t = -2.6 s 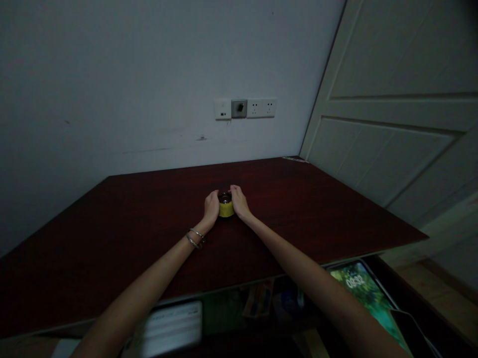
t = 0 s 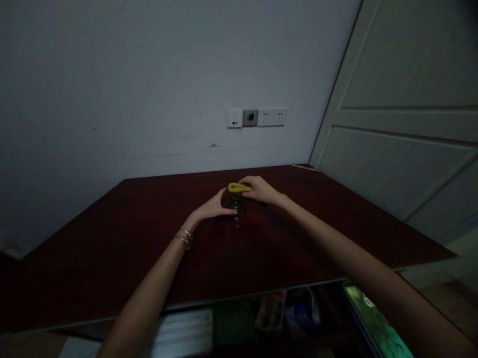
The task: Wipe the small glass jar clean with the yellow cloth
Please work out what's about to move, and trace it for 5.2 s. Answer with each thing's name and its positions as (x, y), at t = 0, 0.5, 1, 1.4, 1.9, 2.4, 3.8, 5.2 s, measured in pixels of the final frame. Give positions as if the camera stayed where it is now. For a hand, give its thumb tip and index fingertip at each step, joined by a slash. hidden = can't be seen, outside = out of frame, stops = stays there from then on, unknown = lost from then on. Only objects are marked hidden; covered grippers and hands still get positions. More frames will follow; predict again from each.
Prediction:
yellow cloth with black backing: (239, 188) (234, 202) (232, 206) (234, 206) (235, 206) (235, 205) (232, 201) (249, 188)
left hand: (234, 210)/(232, 187) (239, 219)/(232, 191) (238, 218)/(233, 202) (237, 217)/(233, 200) (236, 217)/(229, 200) (236, 216)/(229, 200) (235, 217)/(229, 201) (235, 217)/(228, 196)
right hand: (243, 193)/(237, 187) (242, 205)/(236, 209) (243, 209)/(235, 214) (240, 206)/(237, 210) (235, 211)/(235, 208) (227, 206)/(227, 203) (239, 206)/(237, 209) (251, 191)/(245, 182)

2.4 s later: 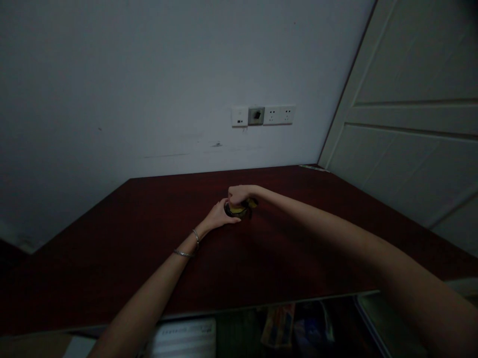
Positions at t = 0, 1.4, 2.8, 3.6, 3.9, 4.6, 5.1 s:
yellow cloth with black backing: (239, 208) (236, 203) (254, 190) stops
left hand: (240, 220)/(233, 201) (239, 220)/(233, 203) (240, 221)/(232, 197) (235, 222)/(228, 193) stops
right hand: (231, 209)/(231, 205) (243, 209)/(241, 211) (256, 193)/(250, 183) (256, 185)/(254, 185) (254, 186)/(252, 186) stops

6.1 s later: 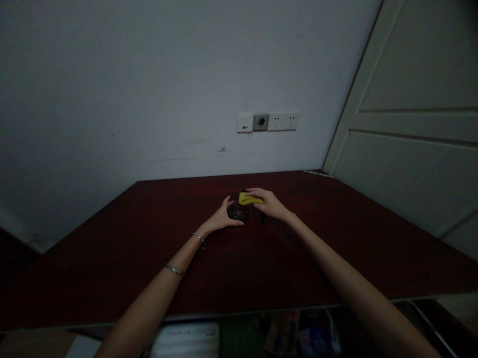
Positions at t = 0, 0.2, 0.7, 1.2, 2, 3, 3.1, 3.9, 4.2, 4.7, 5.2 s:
yellow cloth with black backing: (249, 199) (239, 206) (239, 206) (243, 214) (240, 200) (242, 211) (241, 210) (257, 191) (258, 194) (256, 197) (255, 197)
left hand: (243, 224)/(232, 195) (243, 224)/(236, 199) (243, 224)/(236, 208) (244, 223)/(235, 208) (245, 224)/(235, 207) (245, 223)/(236, 209) (245, 224)/(236, 208) (246, 223)/(236, 207) (245, 224)/(234, 201) stops
right hand: (255, 204)/(244, 196) (248, 211)/(237, 211) (246, 216)/(241, 217) (237, 215)/(237, 210) (247, 202)/(236, 202) (235, 213)/(236, 211) (235, 209)/(236, 208) (257, 197)/(256, 185) (256, 198)/(256, 188) (255, 192)/(253, 192) (254, 193)/(252, 193)

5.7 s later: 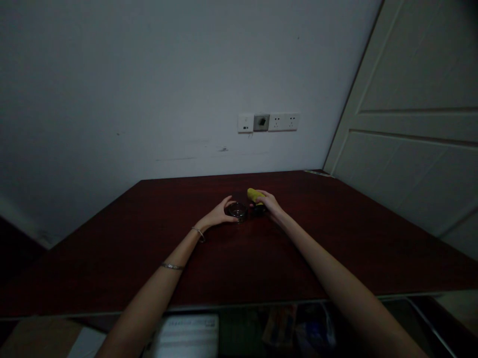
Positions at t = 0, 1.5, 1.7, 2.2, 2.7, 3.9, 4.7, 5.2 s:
yellow cloth with black backing: (255, 196) (239, 209) (239, 212) (240, 209) (240, 206) (240, 207) (242, 205) (237, 202)
left hand: (238, 221)/(233, 195) (242, 222)/(237, 200) (242, 222)/(237, 203) stops
right hand: (253, 192)/(252, 192) (243, 212)/(233, 211) (243, 215)/(235, 214) (230, 209)/(230, 206) (234, 199)/(235, 201) (232, 204)/(234, 206) (248, 207)/(236, 207) (244, 209)/(241, 212)

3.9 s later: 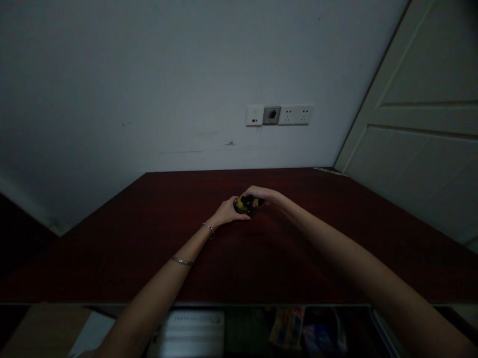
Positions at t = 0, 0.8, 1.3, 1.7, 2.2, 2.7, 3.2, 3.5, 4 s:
yellow cloth with black backing: (247, 203) (250, 201) (244, 198) (247, 199) (251, 201) (262, 183) (265, 190) (262, 193) (259, 195)
left hand: (249, 218)/(243, 201) (249, 218)/(242, 200) (250, 218)/(243, 200) (250, 218)/(243, 200) (251, 218)/(243, 200) (251, 217)/(242, 199) (251, 217)/(238, 192) (250, 217)/(239, 192) (240, 216)/(238, 191)
right hand: (239, 200)/(241, 202) (256, 203)/(243, 203) (252, 205)/(249, 208) (246, 211)/(247, 208) (247, 202)/(247, 203) (260, 188)/(256, 178) (264, 193)/(268, 181) (262, 195)/(266, 182) (260, 196)/(264, 183)

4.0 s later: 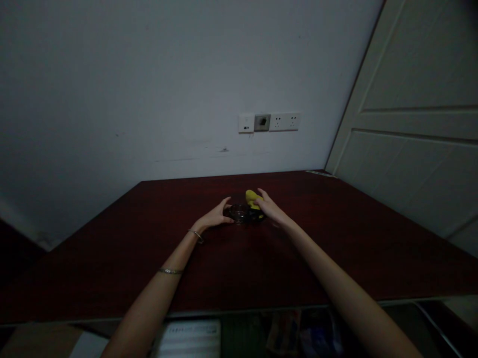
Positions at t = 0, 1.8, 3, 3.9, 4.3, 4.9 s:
yellow cloth with black backing: (252, 200) (237, 209) (238, 204) (237, 202) (236, 205) (243, 204)
left hand: (235, 222)/(232, 197) (244, 224)/(242, 207) stops
right hand: (254, 201)/(257, 189) (244, 213)/(236, 212) (238, 199)/(236, 204) (247, 204)/(231, 199) (245, 204)/(229, 203) (254, 209)/(236, 202)

